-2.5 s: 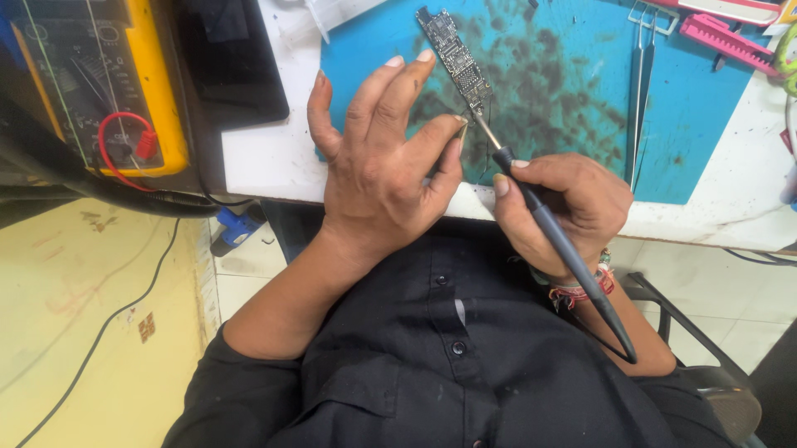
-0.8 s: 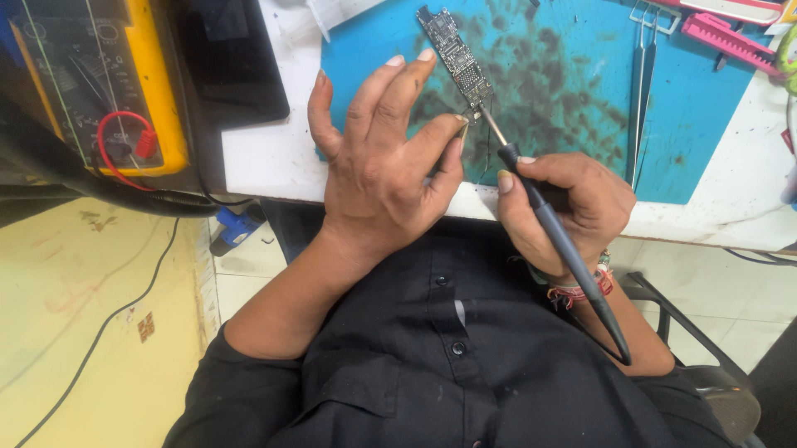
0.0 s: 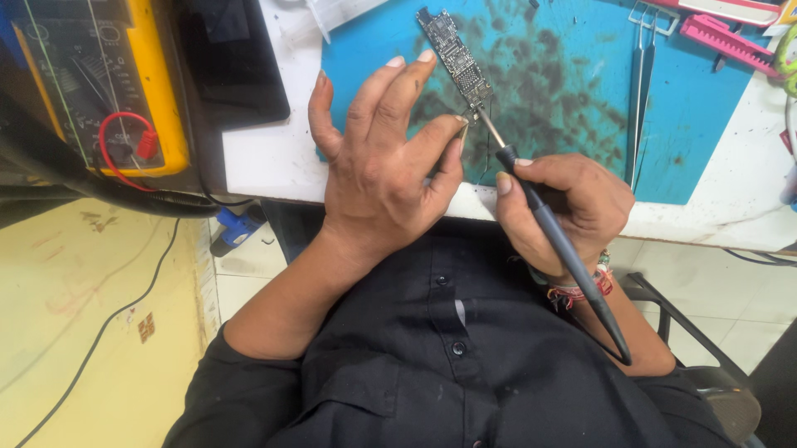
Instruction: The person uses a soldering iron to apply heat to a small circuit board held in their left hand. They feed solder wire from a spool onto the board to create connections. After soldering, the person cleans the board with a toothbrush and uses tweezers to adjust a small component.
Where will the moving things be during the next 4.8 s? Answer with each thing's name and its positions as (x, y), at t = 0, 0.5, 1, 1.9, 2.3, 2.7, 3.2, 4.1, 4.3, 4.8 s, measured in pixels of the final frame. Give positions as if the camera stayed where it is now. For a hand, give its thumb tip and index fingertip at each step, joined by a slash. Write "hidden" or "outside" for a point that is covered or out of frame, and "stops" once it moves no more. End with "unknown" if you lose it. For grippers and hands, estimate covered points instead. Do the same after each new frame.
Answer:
grey soldering iron: (549, 224) (544, 226) (551, 223) (557, 223) (582, 223) (584, 224) (572, 218) stops
small phone circuit board: (456, 57) (455, 57) (455, 57) (457, 57) (458, 63) (455, 102) (444, 100) stops
left hand: (453, 147)/(447, 134) (454, 147)/(448, 134) (453, 145)/(448, 133) (453, 147)/(449, 132) (437, 135)/(462, 74) (451, 133)/(446, 96) (455, 139)/(456, 116) stops
right hand: (503, 175)/(526, 165) (502, 178)/(523, 168) (507, 171)/(528, 163) (518, 169)/(537, 162) (546, 173)/(565, 169) (546, 173)/(564, 169) (527, 165)/(545, 156) (517, 168)/(533, 159) (517, 169)/(532, 159) (521, 166)/(540, 159)

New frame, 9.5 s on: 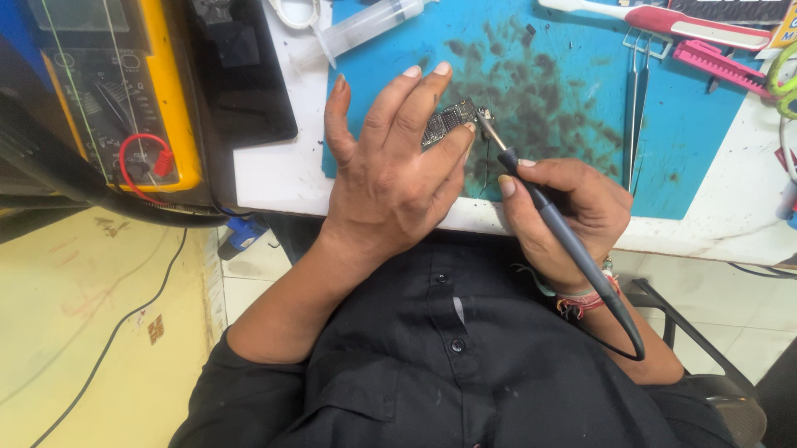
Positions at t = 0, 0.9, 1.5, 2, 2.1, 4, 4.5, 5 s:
grey soldering iron: (557, 224) (558, 229) (561, 232) (565, 229) (566, 230) (580, 235) (592, 237) (578, 246)
small phone circuit board: (445, 119) (443, 120) (442, 120) (443, 120) (443, 120) (439, 96) stops
right hand: (511, 177)/(528, 168) (514, 178)/(530, 173) (514, 181)/(528, 173) (519, 177)/(535, 174) (521, 175)/(538, 171) (537, 181)/(555, 175) (559, 178)/(561, 156) (531, 190)/(556, 162)

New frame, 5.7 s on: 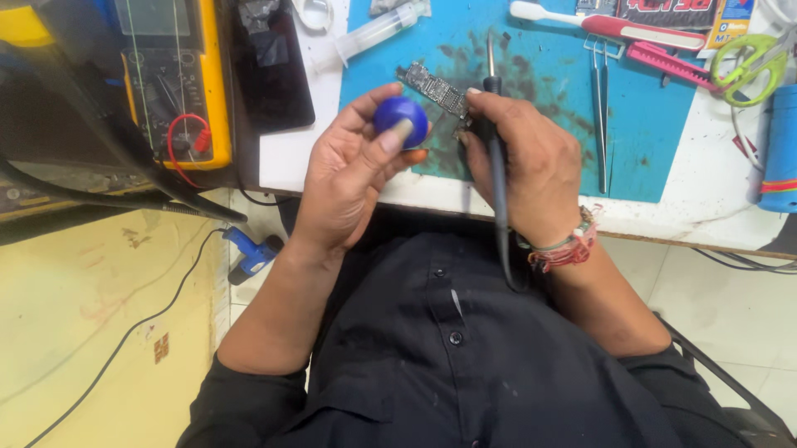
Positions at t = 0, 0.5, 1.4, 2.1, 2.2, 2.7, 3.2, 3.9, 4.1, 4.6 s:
grey soldering iron: (497, 162) (524, 154) (527, 200) (519, 198) stops
small phone circuit board: (435, 90) (432, 75) stops
round blue solder wick spool: (400, 122) (420, 122) (420, 106) (417, 103) (417, 102) (417, 101) (418, 113) (427, 130) stops
left hand: (393, 130)/(399, 95) (423, 136)/(419, 103) (432, 127)/(415, 65) (428, 124)/(413, 59) (428, 123)/(413, 59) (428, 122)/(413, 62) (428, 128)/(421, 97) (437, 141)/(421, 116) stops
right hand: (466, 136)/(472, 94) (487, 118)/(512, 80) (486, 158)/(504, 147) (476, 159)/(493, 146) stops

